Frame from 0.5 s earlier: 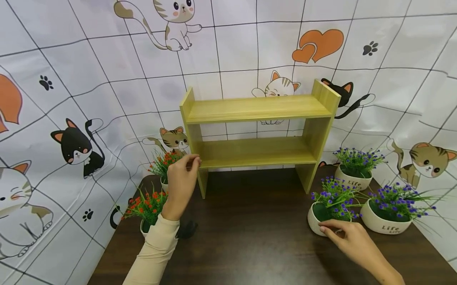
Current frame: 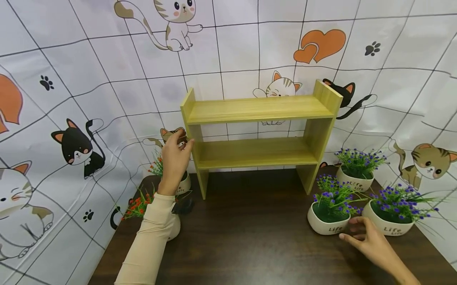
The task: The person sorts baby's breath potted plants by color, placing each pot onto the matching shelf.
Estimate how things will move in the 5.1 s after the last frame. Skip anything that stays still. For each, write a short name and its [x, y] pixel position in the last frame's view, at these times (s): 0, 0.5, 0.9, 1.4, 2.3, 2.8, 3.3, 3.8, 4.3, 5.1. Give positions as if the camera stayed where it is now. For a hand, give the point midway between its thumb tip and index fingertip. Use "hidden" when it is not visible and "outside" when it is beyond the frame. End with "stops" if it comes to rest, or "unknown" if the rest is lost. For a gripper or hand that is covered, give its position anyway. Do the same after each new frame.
purple flowers in white pot: [330, 212] [328, 212] [327, 215] [313, 205] [236, 162] [220, 153] [214, 149] stops
right hand: [341, 224] [335, 215] [331, 218] [316, 205] [241, 164] [224, 157] [216, 153] [216, 151] [221, 147] [267, 147]

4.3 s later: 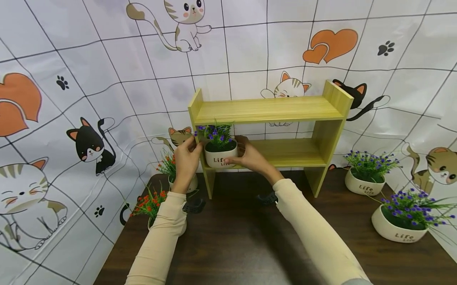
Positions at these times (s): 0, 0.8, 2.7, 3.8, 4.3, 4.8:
right hand: [228, 147] [274, 148] unknown

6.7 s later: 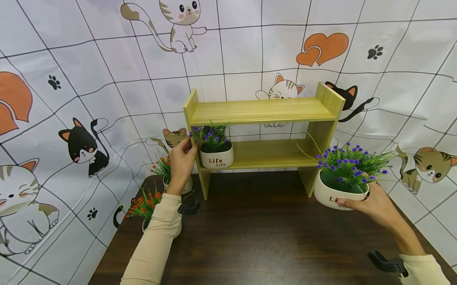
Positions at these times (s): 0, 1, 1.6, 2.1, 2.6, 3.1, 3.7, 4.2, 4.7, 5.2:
purple flowers in white pot: [343, 182] [292, 158] [266, 151] [258, 146] stops
right hand: [337, 191] [287, 164] [264, 155] [255, 152] [255, 148] [253, 147] [253, 147] [260, 145] [273, 142] [295, 151]

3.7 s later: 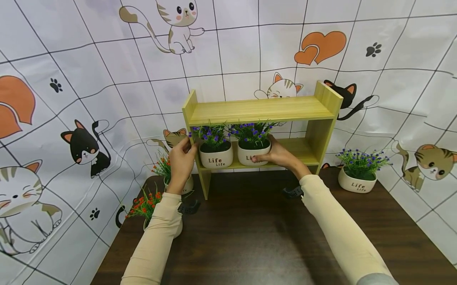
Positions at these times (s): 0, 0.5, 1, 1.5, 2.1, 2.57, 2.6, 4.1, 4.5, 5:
right hand: [252, 146] [259, 144] [272, 141] [294, 150] [335, 164] [360, 170] [361, 171] [364, 175] [363, 176] [360, 180]

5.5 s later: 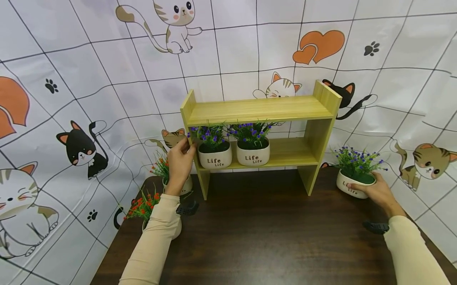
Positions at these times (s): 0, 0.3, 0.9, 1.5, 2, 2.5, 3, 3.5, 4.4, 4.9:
purple flowers in white pot: [356, 176] [359, 172] [363, 163] [361, 157] [347, 154] [321, 150] [305, 146] [298, 144] [294, 143] [294, 143]
right hand: [359, 176] [361, 172] [366, 163] [362, 160] [348, 164] [322, 158] [304, 145] [298, 144] [298, 140] [299, 139]

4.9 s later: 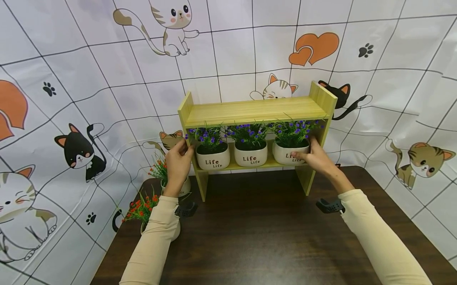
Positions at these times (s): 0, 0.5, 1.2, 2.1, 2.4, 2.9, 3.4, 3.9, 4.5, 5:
orange flowers in white pot: [144, 215] [144, 215] [144, 215] [144, 215] [144, 215] [144, 215] [144, 215] [144, 215] [165, 222] [167, 222]
left hand: [190, 142] [191, 142] [190, 141] [167, 149] [143, 164] [115, 193] [127, 220] [144, 228] [156, 226] [157, 227]
right hand: [296, 140] [303, 142] [317, 138] stops

